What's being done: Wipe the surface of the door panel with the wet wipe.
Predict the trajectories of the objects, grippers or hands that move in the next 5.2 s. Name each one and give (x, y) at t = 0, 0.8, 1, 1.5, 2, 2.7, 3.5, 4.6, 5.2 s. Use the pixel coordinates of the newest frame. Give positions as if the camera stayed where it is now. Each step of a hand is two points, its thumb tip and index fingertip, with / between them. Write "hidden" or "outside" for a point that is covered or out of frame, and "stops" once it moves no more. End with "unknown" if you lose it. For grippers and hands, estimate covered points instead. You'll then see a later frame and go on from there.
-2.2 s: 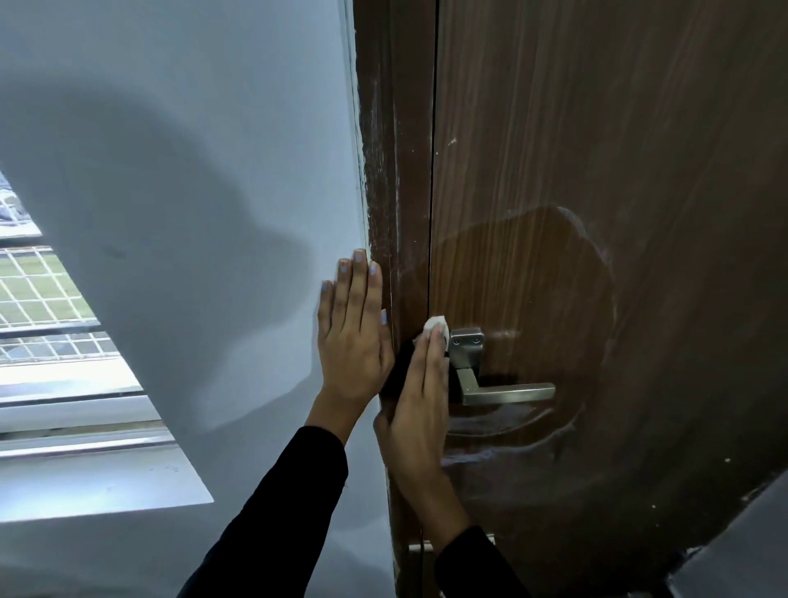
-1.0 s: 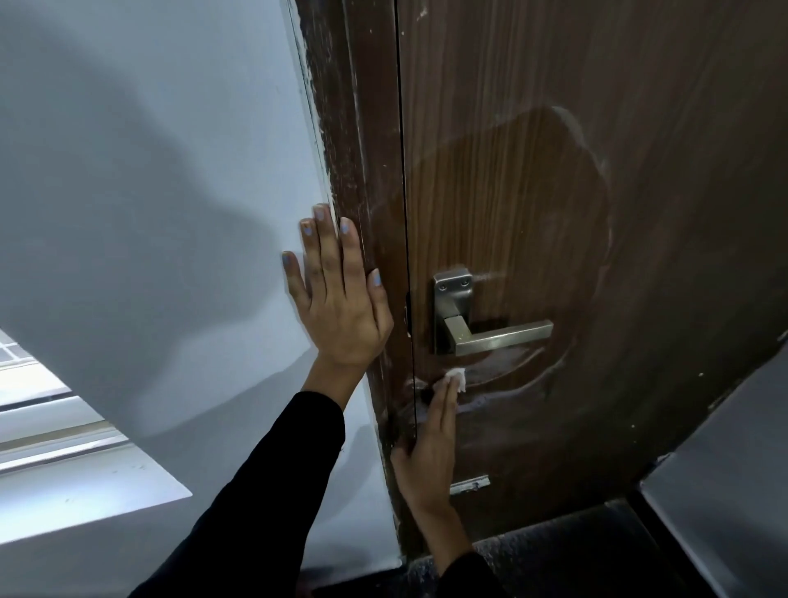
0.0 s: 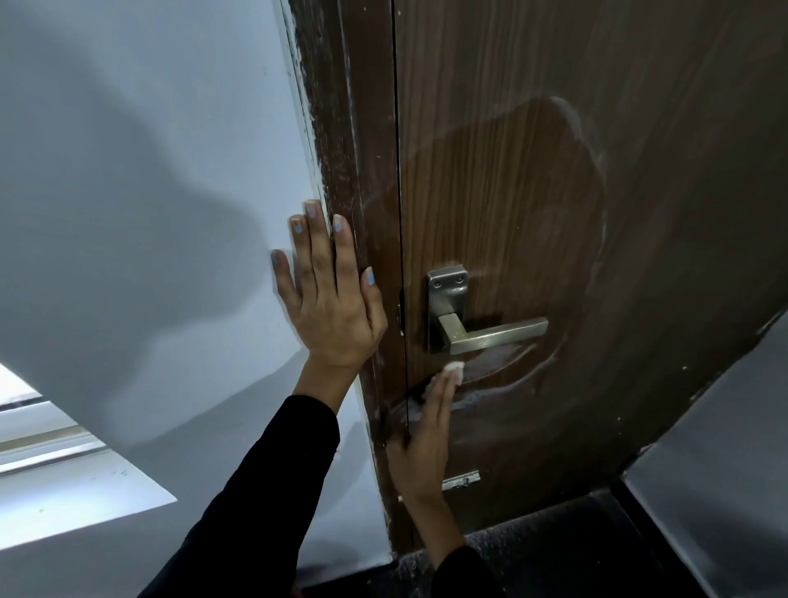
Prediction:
white wet wipe: (454, 371) (482, 364) (482, 354) (499, 349) (523, 360) (523, 349) (559, 353) (595, 238) (590, 216)
left hand: (359, 262)/(328, 214) (358, 248)/(314, 202) (365, 241)/(323, 196) (362, 242)/(321, 196) (358, 244)/(319, 201) (358, 245)/(318, 204) stops
right hand: (398, 426)/(446, 369) (425, 422)/(475, 358) (423, 416)/(472, 345) (448, 417)/(490, 341) (471, 425)/(517, 351) (474, 416)/(521, 343) (502, 410)/(556, 345) (605, 239)/(631, 210) (598, 221)/(609, 205)

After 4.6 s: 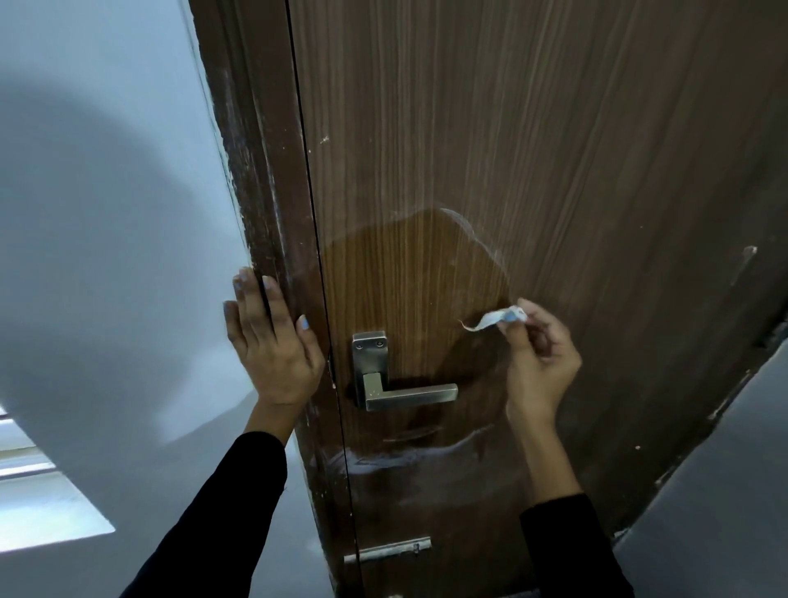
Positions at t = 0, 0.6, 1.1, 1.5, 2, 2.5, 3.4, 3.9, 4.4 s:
white wet wipe: (500, 317) (494, 298) (457, 244) (421, 210) (357, 283) (440, 410) (384, 444) (354, 466) (338, 458)
left hand: (296, 310)/(258, 271) (295, 309)/(258, 271) (296, 310)/(262, 273) (296, 312)/(265, 273) (287, 297)/(247, 252) (287, 300)/(246, 258) (296, 345)/(265, 307) stops
right hand: (509, 318)/(527, 296) (501, 303)/(509, 290) (466, 261)/(468, 235) (433, 231)/(431, 203) (373, 299)/(364, 276) (451, 410)/(449, 399) (390, 449)/(397, 434) (358, 466)/(362, 459) (339, 461)/(345, 452)

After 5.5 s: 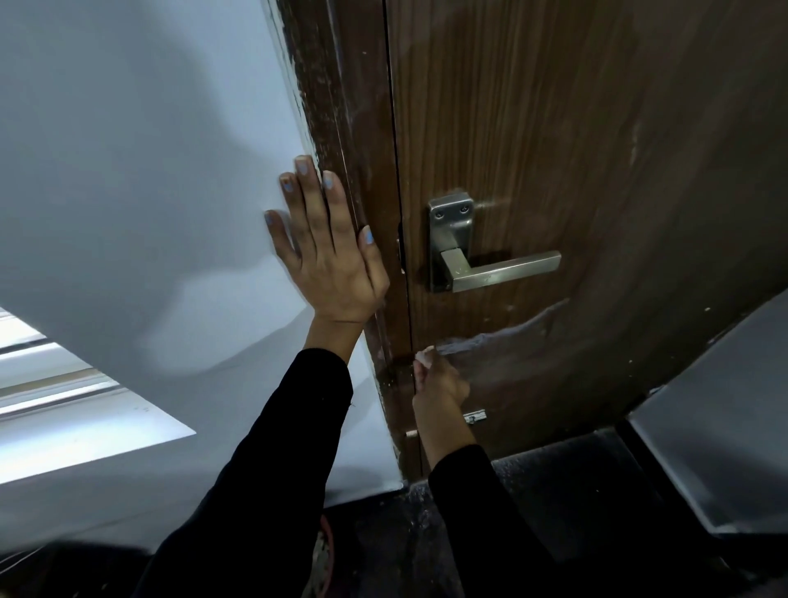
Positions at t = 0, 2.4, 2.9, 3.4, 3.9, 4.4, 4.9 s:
white wet wipe: (425, 358) (479, 330) (463, 350) (500, 332) (504, 319) (515, 322) (544, 319)
right hand: (424, 352)/(421, 359) (475, 337)/(479, 334) (458, 350)/(462, 347) (497, 333)/(496, 334) (501, 323)/(507, 319) (508, 324)/(515, 319) (539, 323)/(545, 316)

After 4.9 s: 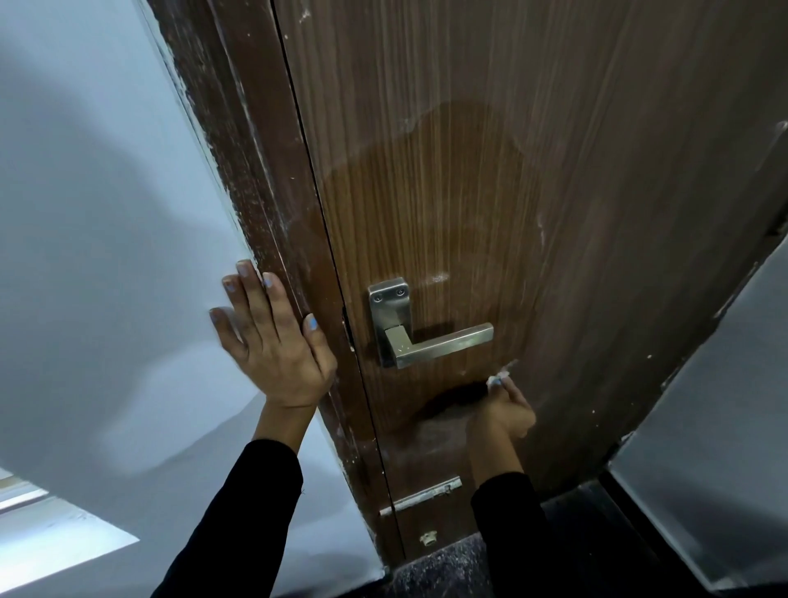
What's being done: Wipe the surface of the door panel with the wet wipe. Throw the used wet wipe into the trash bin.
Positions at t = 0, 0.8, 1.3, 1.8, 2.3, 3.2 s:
white wet wipe: (497, 380) (523, 309) (531, 212) (506, 245) (422, 236) (281, 562)
left hand: (302, 311)/(258, 270) (301, 309)/(255, 271) (298, 309)/(252, 269) (294, 321)/(251, 278) (305, 338)/(260, 283) outside
right hand: (492, 384)/(498, 377) (512, 329)/(528, 306) (520, 278)/(538, 210) (516, 298)/(507, 245) (462, 284)/(425, 241) (289, 556)/(284, 557)

